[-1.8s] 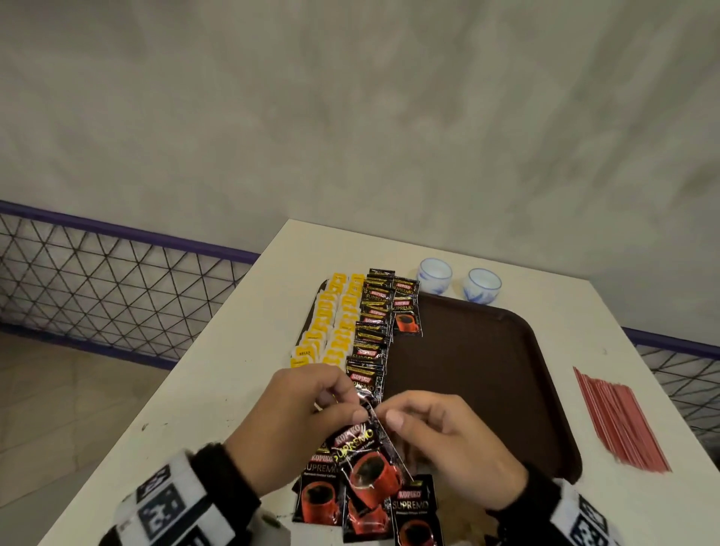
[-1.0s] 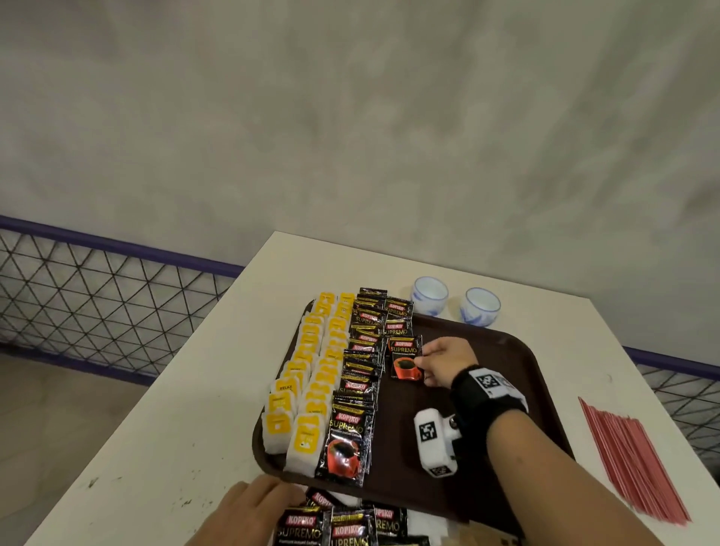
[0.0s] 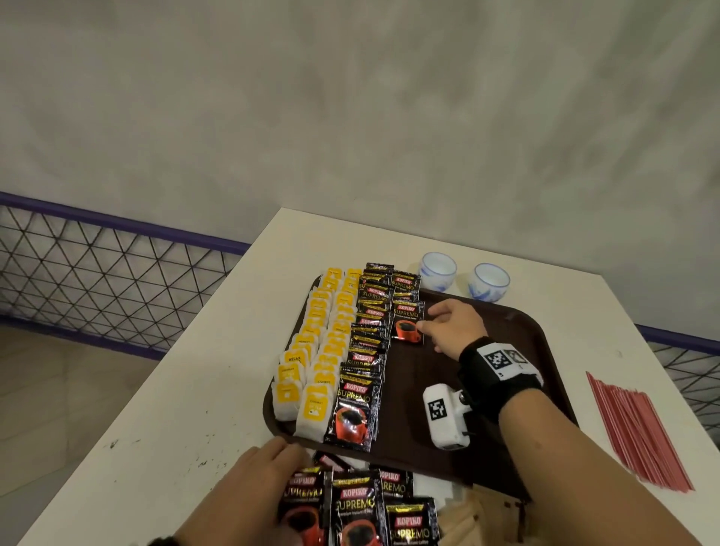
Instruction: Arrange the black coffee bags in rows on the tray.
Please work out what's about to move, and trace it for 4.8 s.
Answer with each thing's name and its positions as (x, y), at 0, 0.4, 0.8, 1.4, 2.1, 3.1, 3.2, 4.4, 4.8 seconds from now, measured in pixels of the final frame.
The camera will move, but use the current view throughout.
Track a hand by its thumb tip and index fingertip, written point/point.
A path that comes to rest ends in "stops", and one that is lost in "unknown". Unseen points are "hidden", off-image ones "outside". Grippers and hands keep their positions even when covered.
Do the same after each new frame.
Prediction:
black coffee bag: (302, 509) (350, 470) (451, 359) (408, 326) (412, 336) hidden hidden hidden hidden
black coffee bag: (357, 512) (357, 512) (357, 512) (357, 512) (372, 453) (409, 345) (408, 346) (408, 346) hidden
black coffee bag: hidden hidden (340, 523) (340, 523) (340, 523) (347, 515) (349, 516) (430, 368) (408, 351)
left hand: (326, 509)/(332, 462) (347, 472)/(358, 428) outside/(360, 450) (351, 501)/(347, 461) (363, 474)/(360, 408) (345, 518)/(362, 454) (350, 517)/(361, 459) unknown
right hand: (416, 323)/(426, 315) (368, 497)/(366, 469) (460, 379)/(459, 375) (422, 336)/(428, 325) (389, 449)/(387, 435) (424, 339)/(430, 343) (426, 338)/(431, 340) (439, 369)/(451, 356) (418, 350)/(431, 336)

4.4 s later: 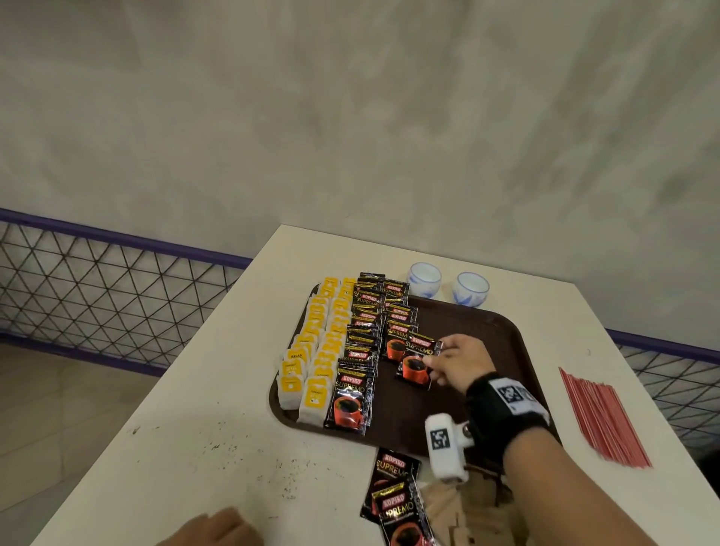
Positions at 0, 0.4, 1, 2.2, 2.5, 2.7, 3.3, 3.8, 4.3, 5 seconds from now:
black coffee bag: (417, 360) (398, 349) (396, 351) (396, 351) hidden hidden hidden hidden hidden hidden
black coffee bag: hidden hidden outside (418, 370) (392, 366) (394, 368) (394, 368) (394, 368) hidden hidden
black coffee bag: (389, 475) (389, 475) (389, 475) (389, 475) (389, 475) (389, 475) (391, 474) (379, 459) (406, 379) (393, 384)
black coffee bag: (401, 516) (401, 516) (401, 516) (401, 516) (401, 516) (401, 516) (396, 527) (415, 501) (471, 456) (419, 403)
right hand: (425, 362)/(436, 350) (407, 348)/(419, 335) (405, 423)/(409, 398) (432, 379)/(435, 373) (412, 369)/(414, 362) (417, 363)/(423, 362) (383, 531)/(403, 493) (423, 496)/(431, 490) (487, 460)/(500, 462) (433, 397)/(439, 394)

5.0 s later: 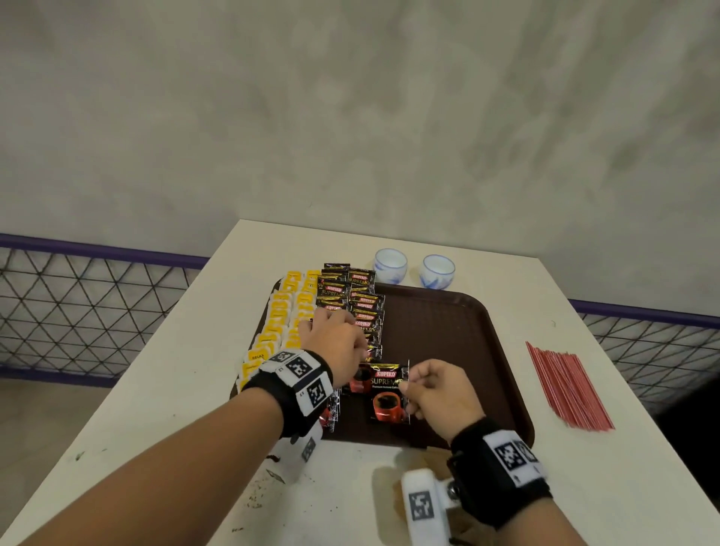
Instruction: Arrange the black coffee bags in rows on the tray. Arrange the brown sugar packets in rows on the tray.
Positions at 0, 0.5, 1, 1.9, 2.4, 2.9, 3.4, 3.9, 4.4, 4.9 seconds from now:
black coffee bag: (388, 392) (360, 395) stops
brown sugar packet: hidden hidden hidden (491, 532) (456, 333) (395, 298) (393, 299) (392, 291) stops
brown sugar packet: hidden hidden hidden outside (380, 402) (331, 381) (332, 386) (382, 367) (391, 326) (396, 302)
left hand: (370, 345)/(369, 346) (294, 342)/(292, 338) outside/(354, 536) (355, 545)/(363, 538) (375, 414)/(381, 381) (341, 408)/(332, 372) (354, 412)/(332, 374) (386, 378)/(371, 347) unknown
right hand: (401, 385)/(406, 381) (376, 382)/(384, 376) outside (486, 542)/(478, 525) (467, 335)/(469, 328) (408, 302)/(409, 284) (412, 290)/(415, 280) (399, 370)/(391, 361) unknown

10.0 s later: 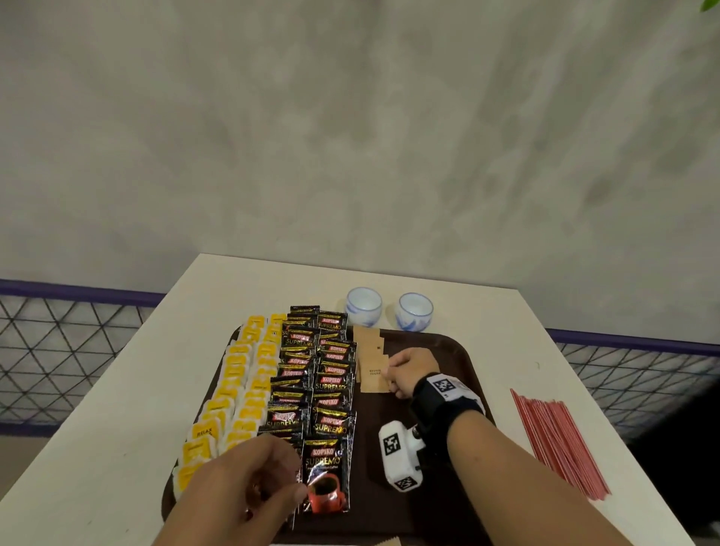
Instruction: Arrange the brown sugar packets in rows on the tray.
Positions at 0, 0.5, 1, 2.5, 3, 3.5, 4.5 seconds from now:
brown sugar packet: hidden outside outside (375, 379) (372, 381) (368, 382) (375, 399)
left hand: (313, 497)/(313, 444) (368, 539)/(357, 517) outside/(392, 530) (368, 545)/outside (353, 529)/outside (351, 520)/(362, 512) outside
right hand: (391, 373)/(389, 368) (385, 369)/(396, 369) outside (388, 382)/(385, 369) (379, 384)/(387, 379) (383, 383)/(385, 377) outside

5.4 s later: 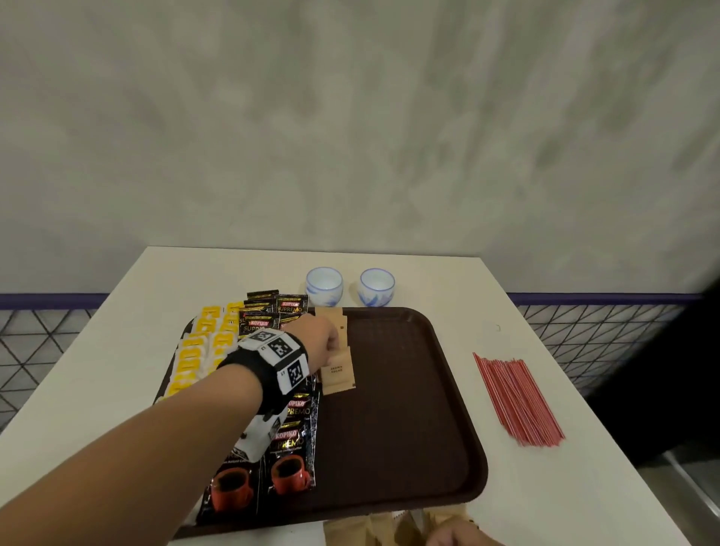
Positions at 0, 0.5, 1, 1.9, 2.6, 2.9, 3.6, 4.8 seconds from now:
brown sugar packet: (338, 419) (330, 372) (326, 367) stops
brown sugar packet: hidden (409, 426) (374, 380) (330, 399) (332, 391) (333, 393) (331, 394) (329, 416)

